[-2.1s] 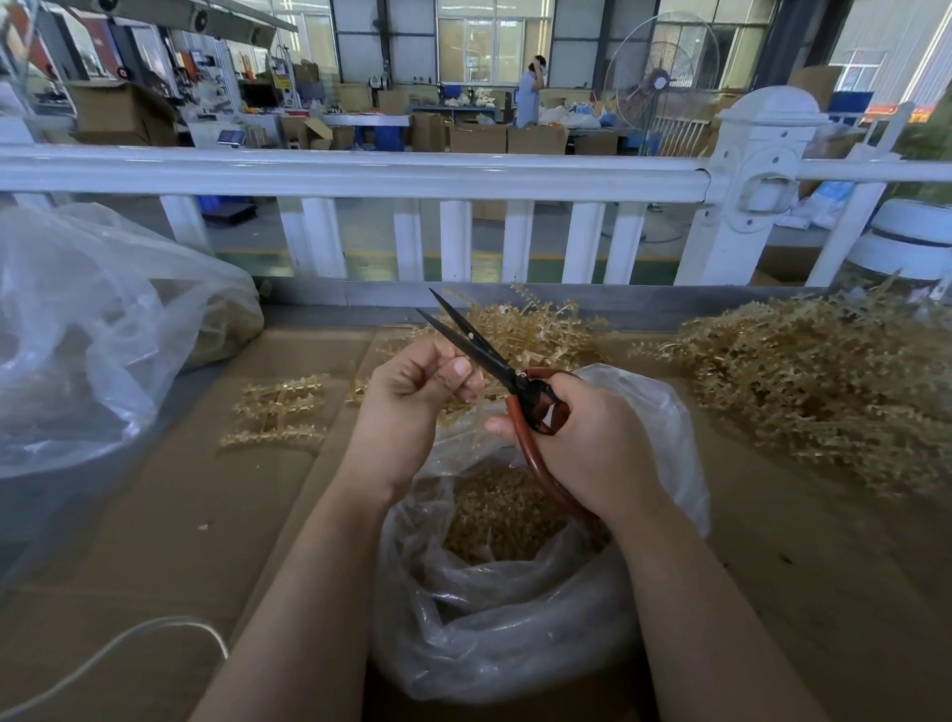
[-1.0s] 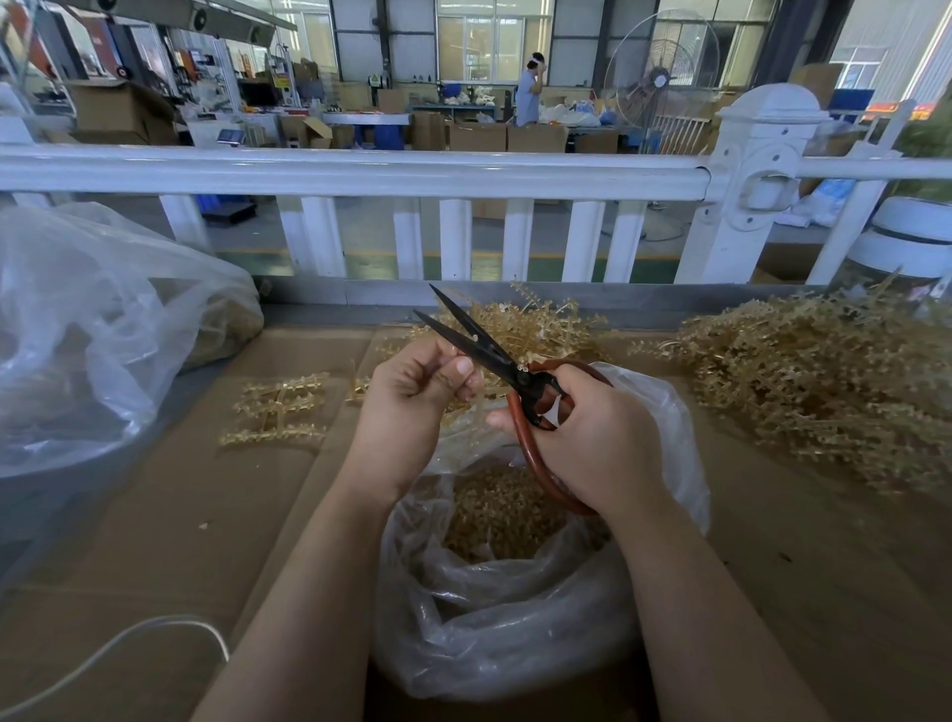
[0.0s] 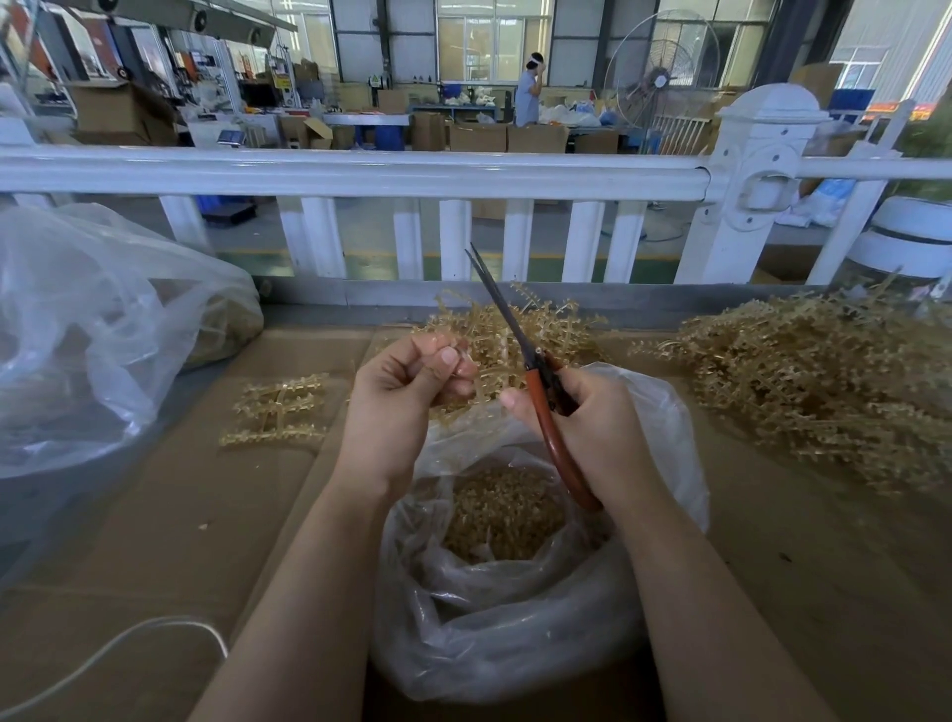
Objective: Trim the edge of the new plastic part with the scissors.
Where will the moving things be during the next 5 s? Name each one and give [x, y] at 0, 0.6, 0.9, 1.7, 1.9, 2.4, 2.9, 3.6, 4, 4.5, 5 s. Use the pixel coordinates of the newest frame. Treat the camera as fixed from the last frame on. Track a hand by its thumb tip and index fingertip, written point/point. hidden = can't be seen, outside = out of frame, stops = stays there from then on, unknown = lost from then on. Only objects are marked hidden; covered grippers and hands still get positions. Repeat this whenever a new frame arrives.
red-handled scissors: [535, 365] [534, 358] [549, 351] [536, 366] [523, 379] stops
gold plastic sprig: [464, 357] [487, 382] [500, 392] [431, 323] [431, 323] [430, 326] [429, 326] [441, 329] [444, 331] stops
left hand: [451, 354]/[465, 359] [483, 355]/[482, 370] [502, 406]/[511, 422] [438, 344]/[454, 330] [438, 341]/[453, 337] [435, 345]/[446, 340] [434, 344]/[444, 337] [443, 352]/[457, 350] [450, 351]/[464, 348] [453, 351]/[466, 344] [458, 353]/[468, 345]
right hand: [497, 390]/[518, 410] [510, 401]/[514, 394] [519, 383]/[525, 376] [491, 391]/[520, 395] [485, 410]/[518, 403] [477, 419]/[511, 402] [474, 421]/[514, 411] [481, 416]/[521, 398] stops

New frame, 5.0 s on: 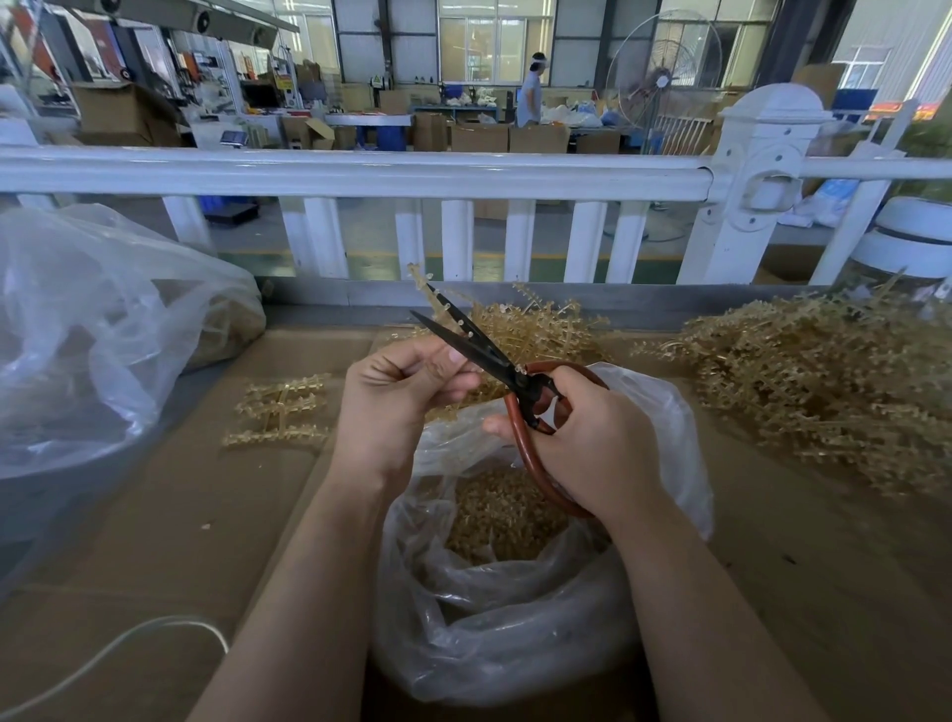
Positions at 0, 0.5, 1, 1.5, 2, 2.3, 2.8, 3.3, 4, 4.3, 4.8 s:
red-handled scissors: [522, 384] [522, 384] [537, 368] [535, 358] [535, 358] [535, 357] [516, 392] stops
gold plastic sprig: [452, 333] [453, 332] [448, 340] [496, 363] [490, 369] [460, 360] [437, 355] [436, 358] [448, 366] [448, 366] [455, 371]
left hand: [462, 353]/[472, 346] [462, 353]/[470, 340] [464, 356]/[470, 356] [503, 364]/[508, 398] [493, 366]/[499, 352] [476, 353]/[476, 365] [441, 342]/[458, 343] [447, 347]/[455, 362] [457, 353]/[466, 358] [461, 352]/[468, 341] [465, 363]/[474, 361]
right hand: [484, 416]/[527, 402] [488, 416]/[533, 412] [504, 390]/[526, 402] [509, 391]/[516, 394] [510, 395]/[519, 396] [499, 386]/[516, 392] [480, 423]/[518, 406] [484, 418]/[520, 404] stops

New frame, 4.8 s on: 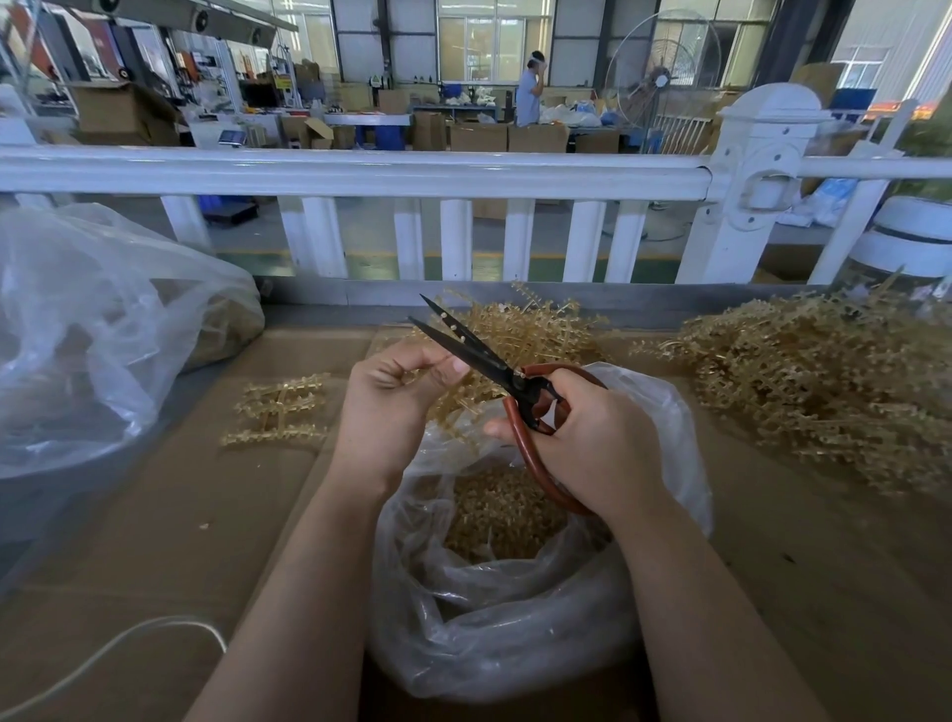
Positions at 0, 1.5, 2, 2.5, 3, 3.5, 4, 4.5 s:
red-handled scissors: [519, 387] [523, 385] [521, 389] [522, 387] [521, 385] [533, 364] [599, 335] [595, 333]
gold plastic sprig: [455, 369] [459, 377] [456, 378] [461, 380] [460, 379] [480, 385] [510, 382] [506, 379]
left hand: [465, 361]/[473, 359] [461, 361]/[470, 356] [454, 355]/[465, 363] [462, 358]/[473, 359] [460, 355]/[472, 362] [486, 361]/[485, 365] [506, 375]/[502, 389] [523, 411]/[517, 401]
right hand: [486, 412]/[529, 405] [488, 413]/[526, 404] [487, 418]/[528, 411] [490, 415]/[527, 408] [490, 413]/[523, 404] [498, 397]/[513, 397] [541, 370]/[543, 372] [547, 365]/[543, 373]

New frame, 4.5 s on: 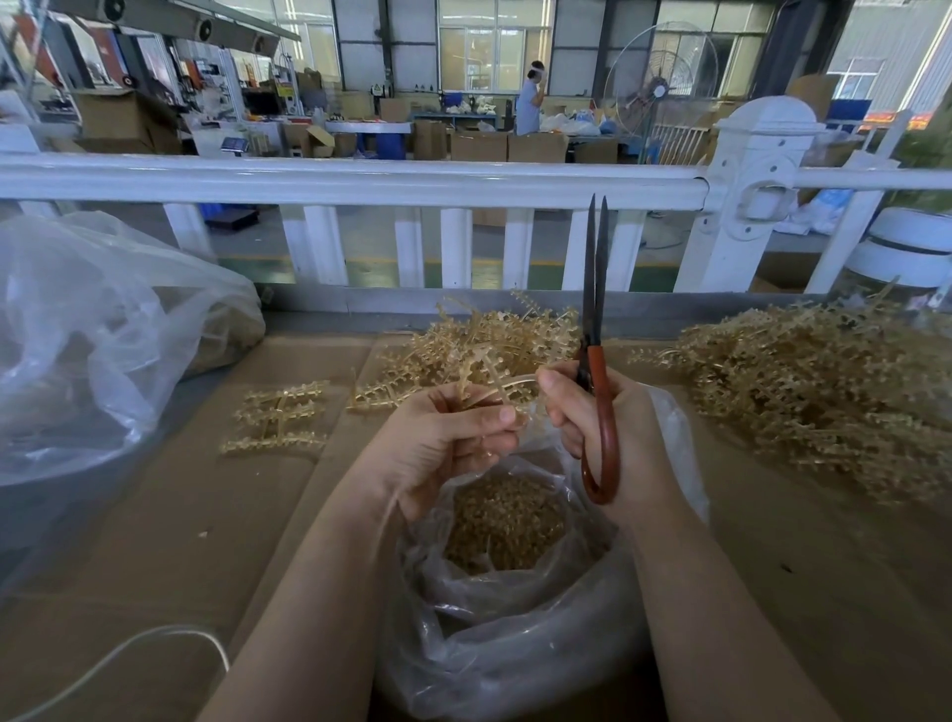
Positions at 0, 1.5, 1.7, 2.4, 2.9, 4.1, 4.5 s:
red-handled scissors: [591, 344] [546, 355] [543, 357] [515, 393] [514, 400] stops
gold plastic sprig: [503, 389] [481, 373] [477, 370] [429, 340] stops
left hand: [519, 421]/[513, 410] [502, 387]/[503, 398] [500, 391]/[503, 399] [457, 366]/[448, 369] [456, 368]/[451, 371] [458, 366]/[460, 366] [448, 362]/[453, 360]
right hand: [543, 375]/[539, 382] [503, 399]/[520, 394] [501, 399]/[520, 398] [474, 428]/[509, 411] [476, 434]/[509, 414] [479, 431]/[514, 423] [479, 431]/[502, 410]

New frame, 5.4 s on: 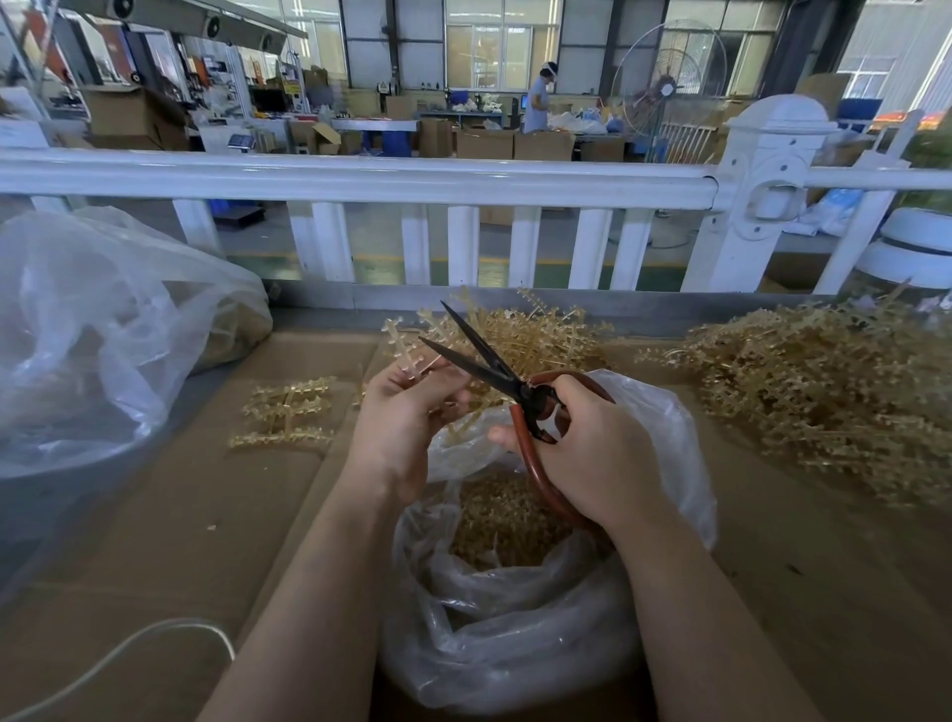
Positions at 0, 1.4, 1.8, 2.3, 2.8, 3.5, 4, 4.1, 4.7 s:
left hand: [467, 376]/[468, 373] [481, 382]/[483, 377] [480, 379]/[477, 378] [455, 359]/[462, 351] [456, 364]/[456, 359] [470, 381]/[463, 386] [469, 379]/[465, 370] [469, 378]/[465, 375] [475, 377]/[471, 375]

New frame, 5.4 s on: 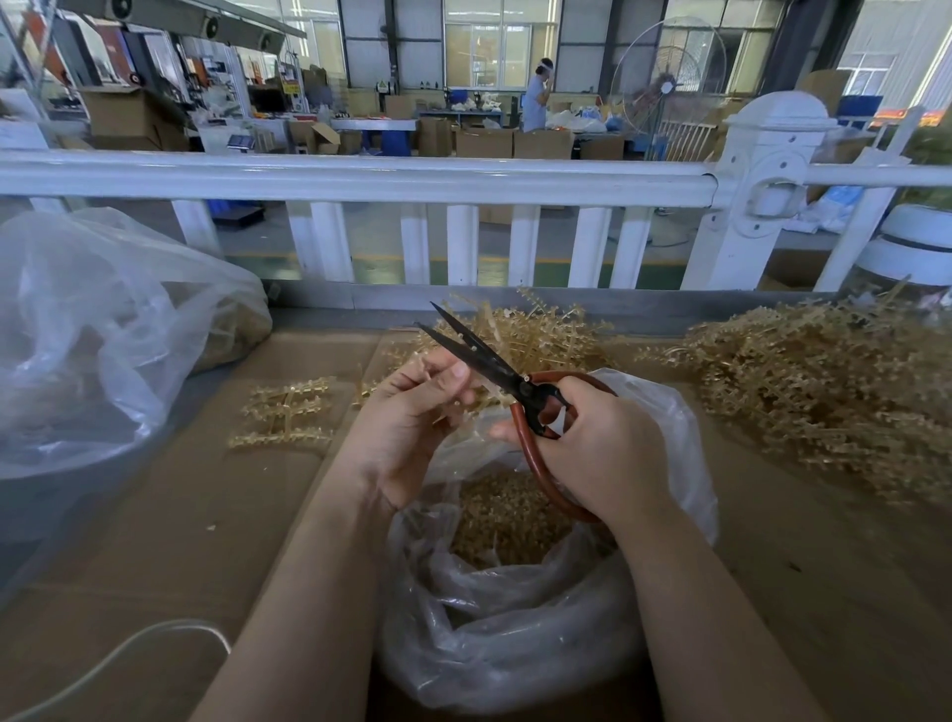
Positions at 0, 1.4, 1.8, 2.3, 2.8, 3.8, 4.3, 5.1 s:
red-handled scissors: [528, 393] [527, 392] [528, 391] [528, 389] [527, 388] [553, 356] [573, 345] [520, 395]
gold plastic sprig: [461, 365] [460, 368] [466, 370] [469, 371] [469, 369] [502, 376] [509, 365] [443, 346]
left hand: [473, 373]/[469, 371] [459, 356]/[468, 349] [465, 364]/[462, 361] [466, 367]/[467, 359] [466, 364]/[465, 350] [495, 375]/[500, 370] [496, 385]/[501, 387] [458, 364]/[453, 340]
right hand: [494, 419]/[531, 409] [490, 420]/[535, 417] [491, 419]/[533, 408] [493, 415]/[536, 409] [493, 419]/[541, 419] [515, 393]/[521, 406] [528, 372]/[536, 397] [482, 425]/[519, 409]

